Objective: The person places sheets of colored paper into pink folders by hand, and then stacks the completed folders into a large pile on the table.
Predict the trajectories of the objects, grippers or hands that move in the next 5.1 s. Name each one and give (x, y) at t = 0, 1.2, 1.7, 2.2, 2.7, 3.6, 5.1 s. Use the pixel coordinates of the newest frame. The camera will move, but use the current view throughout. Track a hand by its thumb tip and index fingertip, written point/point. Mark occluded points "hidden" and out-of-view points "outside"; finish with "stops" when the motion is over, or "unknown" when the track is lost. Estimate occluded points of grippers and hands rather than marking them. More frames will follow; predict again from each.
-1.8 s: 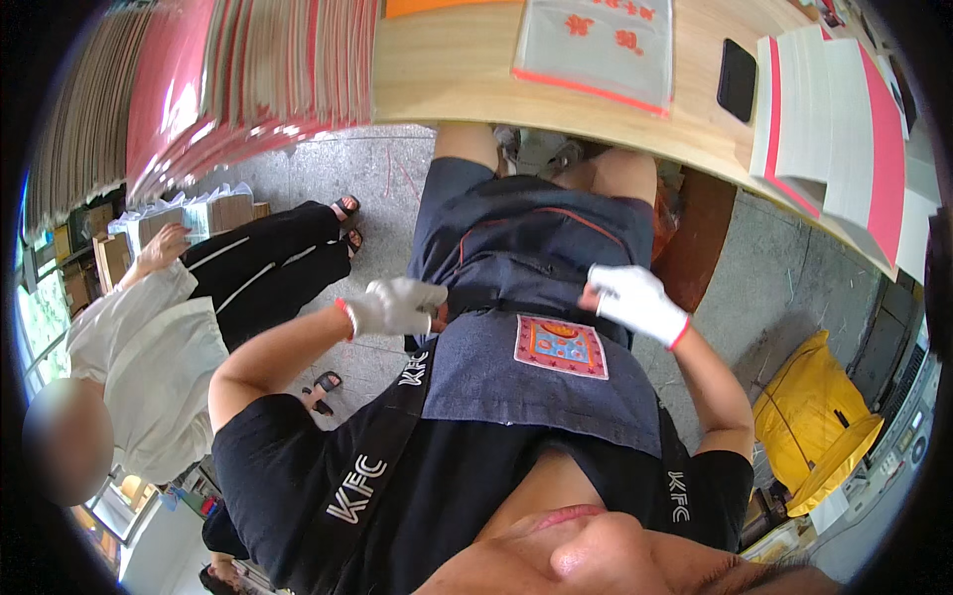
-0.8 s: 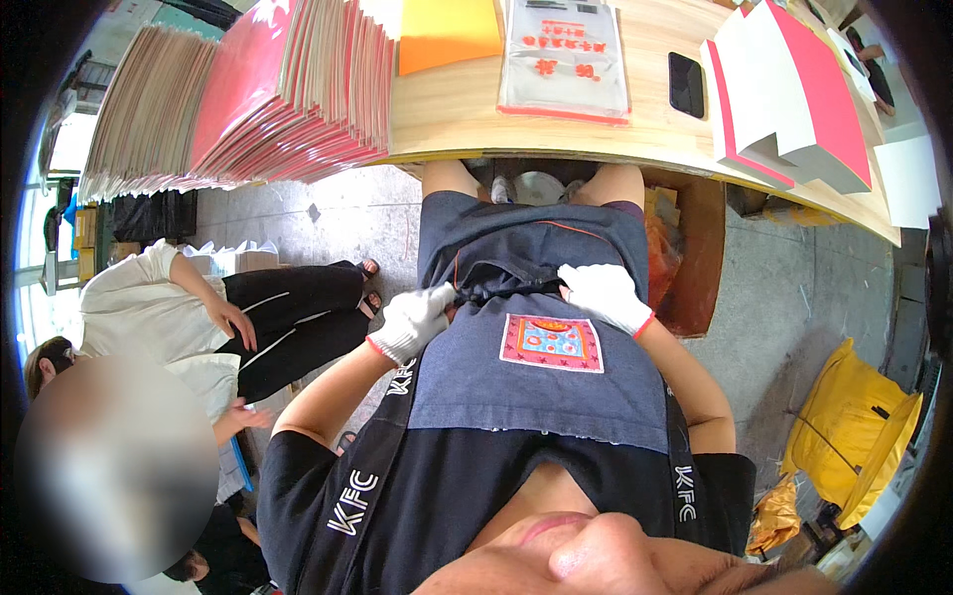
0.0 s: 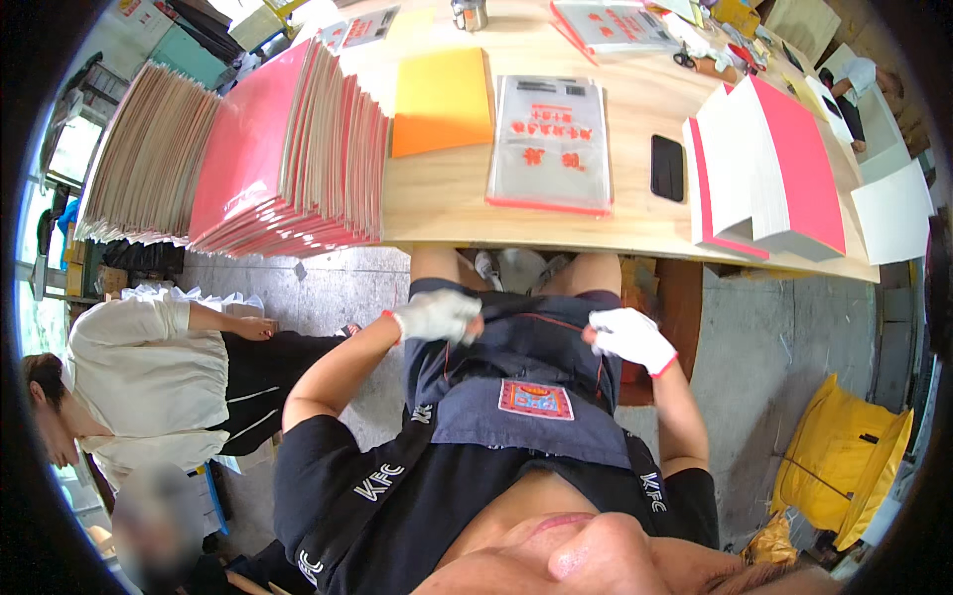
pink paper set: (804, 164) (804, 164) (806, 161) (837, 146) (813, 175) (817, 167) (810, 193)
orange paper sheet: (442, 101) (449, 79) (455, 81) (825, 50) (820, 196) hidden (792, 171)
left hand: (470, 332)/(475, 332) (439, 128)/(433, 127) (440, 133)/(441, 126) (742, 105)/(772, 103) (778, 245)/(786, 239) (634, 319)/(660, 308) (581, 302)/(600, 290)
right hand: (593, 344)/(594, 346) (642, 250)/(640, 243) (788, 204)/(806, 213) (855, 208)/(862, 198) (805, 183)/(802, 171) (809, 195)/(809, 198) (798, 275)/(814, 236)

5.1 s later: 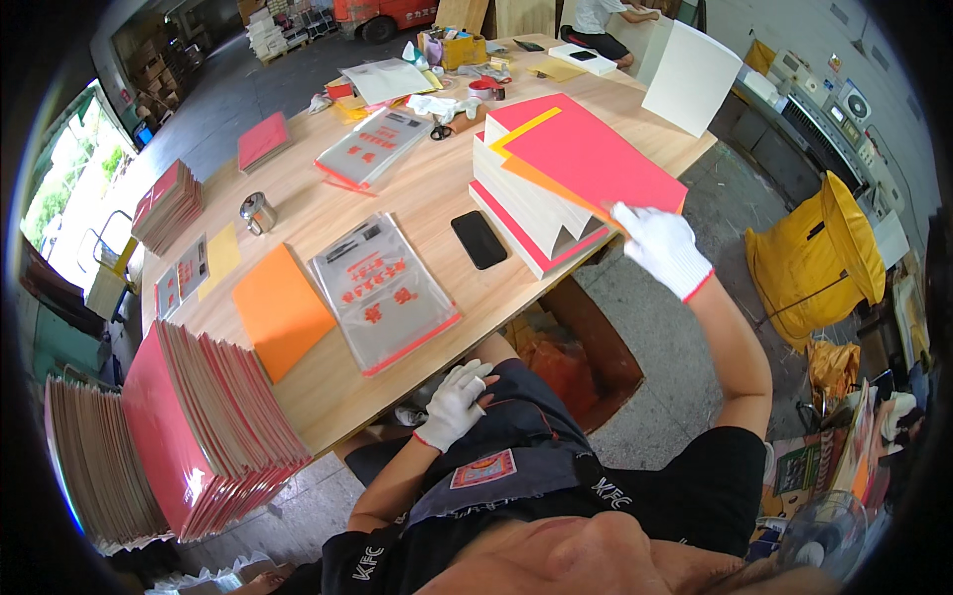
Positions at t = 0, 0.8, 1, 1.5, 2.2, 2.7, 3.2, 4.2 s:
pink paper set: (596, 161) (455, 269) (412, 316) (424, 342) (504, 366) (484, 347) (485, 334) (465, 357)
clear printed plastic sleeve: (384, 292) (384, 292) (384, 292) (384, 292) (379, 281) (376, 280) (368, 279) (379, 285)
left hand: (489, 398)/(494, 379) (358, 326)/(328, 295) (356, 353)/(343, 338) (374, 371)/(366, 365) (401, 342)/(396, 325) (378, 341)/(379, 325) (374, 326)/(382, 306) (456, 345)/(452, 330)
right hand: (631, 232)/(620, 193) (542, 268)/(538, 256) (487, 305)/(486, 290) (479, 320)/(481, 308) (581, 348)/(566, 336) (560, 345)/(551, 337) (557, 337)/(548, 329) (533, 383)/(529, 374)

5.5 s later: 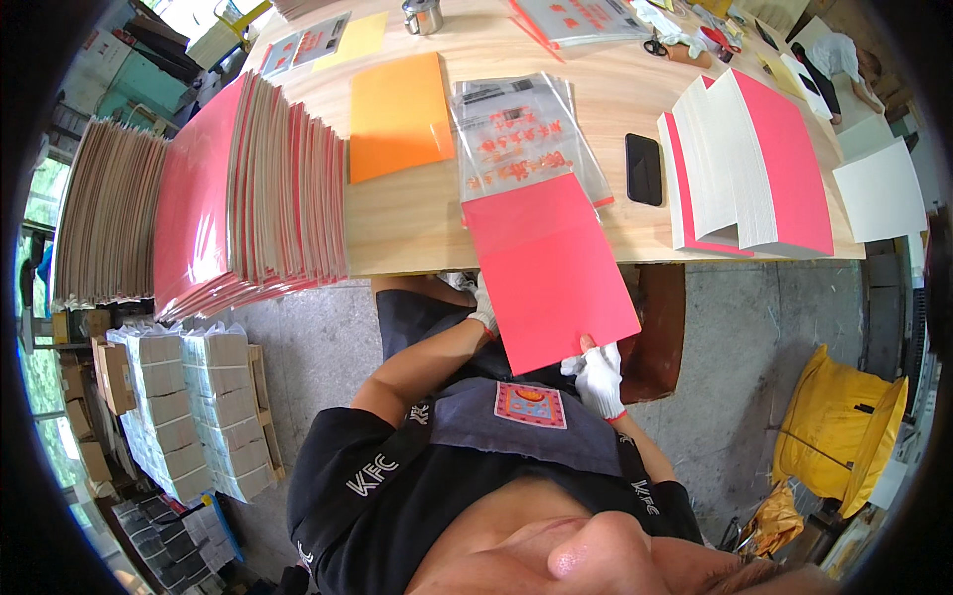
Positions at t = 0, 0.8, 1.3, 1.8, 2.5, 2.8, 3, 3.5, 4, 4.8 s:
pink paper set: (549, 271) (545, 198) (545, 198) (544, 205) (534, 207) (535, 209) (524, 197) (179, 186) (199, 190) (199, 190)
clear printed plastic sleeve: (524, 167) (545, 198) (545, 198) (544, 205) (534, 207) (535, 209) (524, 197) (179, 186) (199, 190) (199, 190)
left hand: (500, 268)/(519, 263) (522, 285)/(529, 282) (491, 283)/(497, 291) (481, 290)/(480, 288) (484, 276)/(473, 268) (484, 278)/(482, 260) (485, 269)/(480, 228) (144, 293)/(143, 265) (357, 323)/(343, 303) (408, 152)/(408, 142)
right hand: (590, 338)/(590, 327) (566, 297)/(553, 285) (506, 297)/(511, 289) (681, 328)/(678, 334) (593, 277)/(596, 273) (608, 266)/(603, 264) (595, 261)/(594, 266) (259, 198)/(273, 210) (473, 304)/(480, 308) (769, 212)/(795, 208)

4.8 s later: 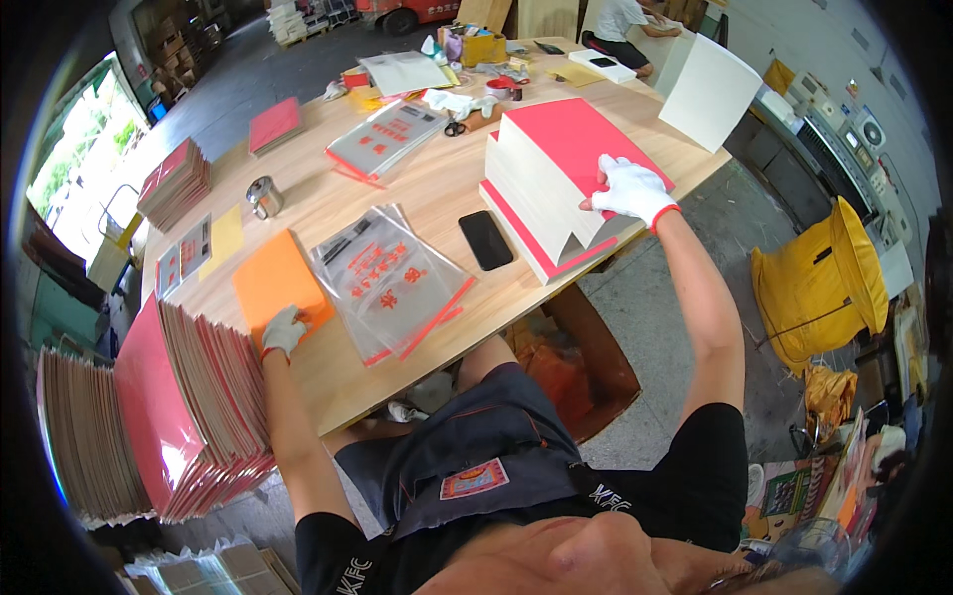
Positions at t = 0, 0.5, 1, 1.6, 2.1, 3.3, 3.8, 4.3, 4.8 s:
pink paper set: (584, 146) (605, 118) (587, 148) (584, 138) (583, 137) (585, 175) (407, 319) (431, 321) (505, 366)
orange paper sheet: (278, 287) (398, 100) (542, 181) (570, 170) (571, 167) (678, 201) hidden hidden hidden
left hand: (303, 325)/(298, 316) (380, 192)/(392, 164) (640, 280)/(646, 263) (507, 406)/(509, 391) (485, 414)/(487, 402) (427, 338)/(424, 307) (351, 341)/(340, 332) (374, 335)/(363, 326) (397, 340)/(393, 319)
right hand: (588, 205)/(610, 184) (644, 148)/(645, 136) (578, 189)/(586, 173) (596, 206)/(605, 194) (605, 199)/(606, 191) (648, 218)/(645, 202) (491, 305)/(489, 288) (514, 321)/(514, 314) (582, 342)/(567, 332)

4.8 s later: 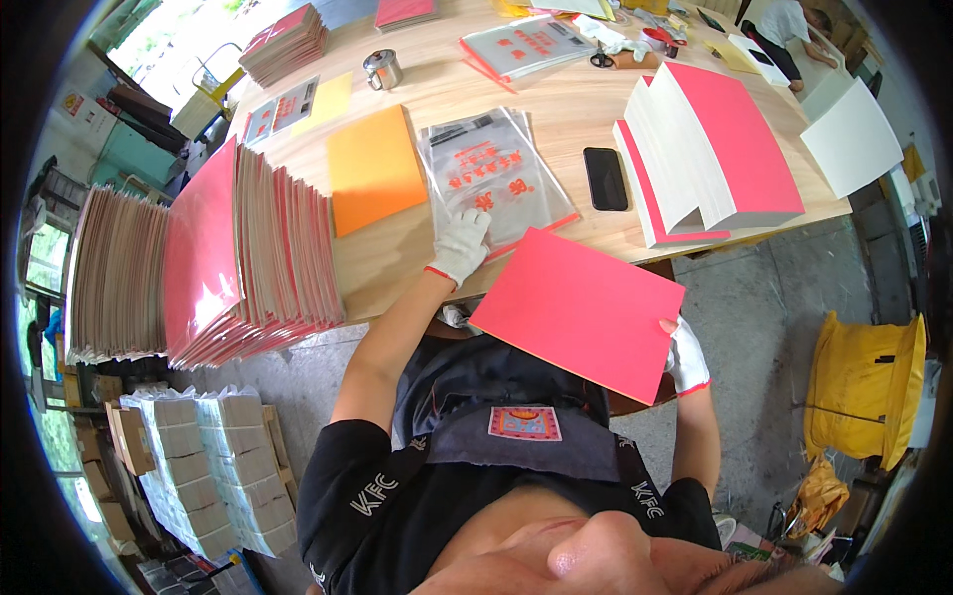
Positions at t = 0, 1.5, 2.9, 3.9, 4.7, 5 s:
pink paper set: (581, 312) (557, 280) (509, 222) (503, 229) (484, 235) (261, 229)
clear printed plastic sleeve: (496, 178) (487, 177) (508, 222) (503, 229) (484, 235) (259, 230)
left hand: (481, 246)/(485, 224) (551, 252)/(553, 236) (482, 310)/(483, 312) (473, 324)/(479, 305) (437, 311)/(434, 289) (212, 360)/(202, 337)
right hand: (663, 320)/(652, 304) (621, 328)/(616, 316) (505, 313)/(506, 307) (584, 309)/(579, 284) (559, 293)/(552, 289) (392, 247)/(384, 248)

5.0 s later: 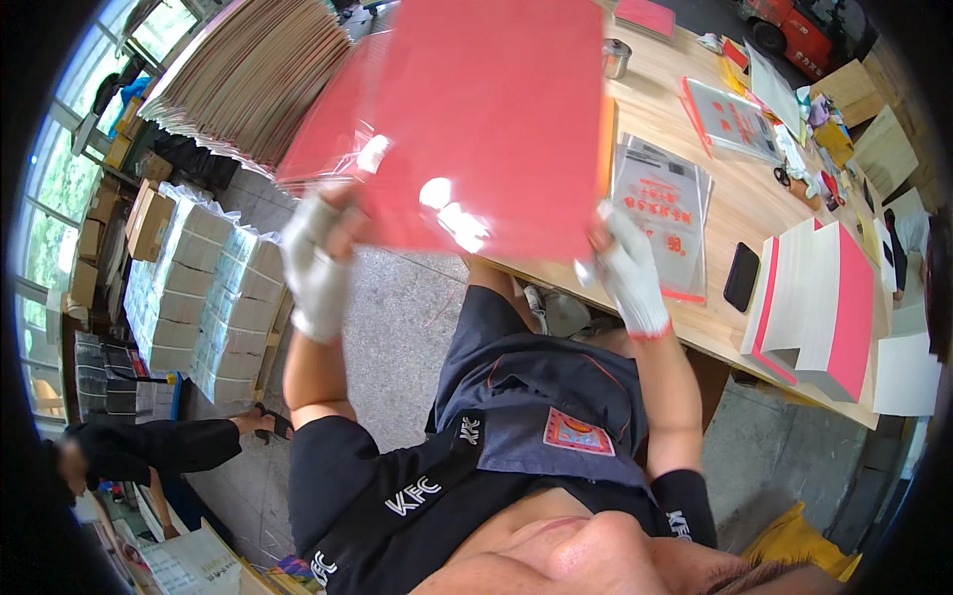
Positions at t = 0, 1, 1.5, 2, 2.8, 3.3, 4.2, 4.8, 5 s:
pink paper set: (484, 119) (392, 94) stops
orange paper sheet: (560, 135) (560, 135) (558, 125) (613, 109) (830, 308) (842, 309) (846, 296) hidden hidden
clear printed plastic sleeve: (484, 119) (392, 94) stops
left hand: (355, 208)/(356, 177) (578, 215)/(583, 194) (561, 173)/(563, 164) (604, 120)/(604, 116) (784, 441)/(800, 437) (671, 395)/(691, 395) (632, 375)/(650, 372) stops
right hand: (597, 223)/(584, 218) (650, 320)/(645, 330) (767, 349)/(758, 351) (831, 344)/(843, 351) (837, 338)/(843, 330) (837, 354)/(844, 335) (842, 358)/(843, 344) (836, 356)/(848, 328) (848, 384)/(867, 350)

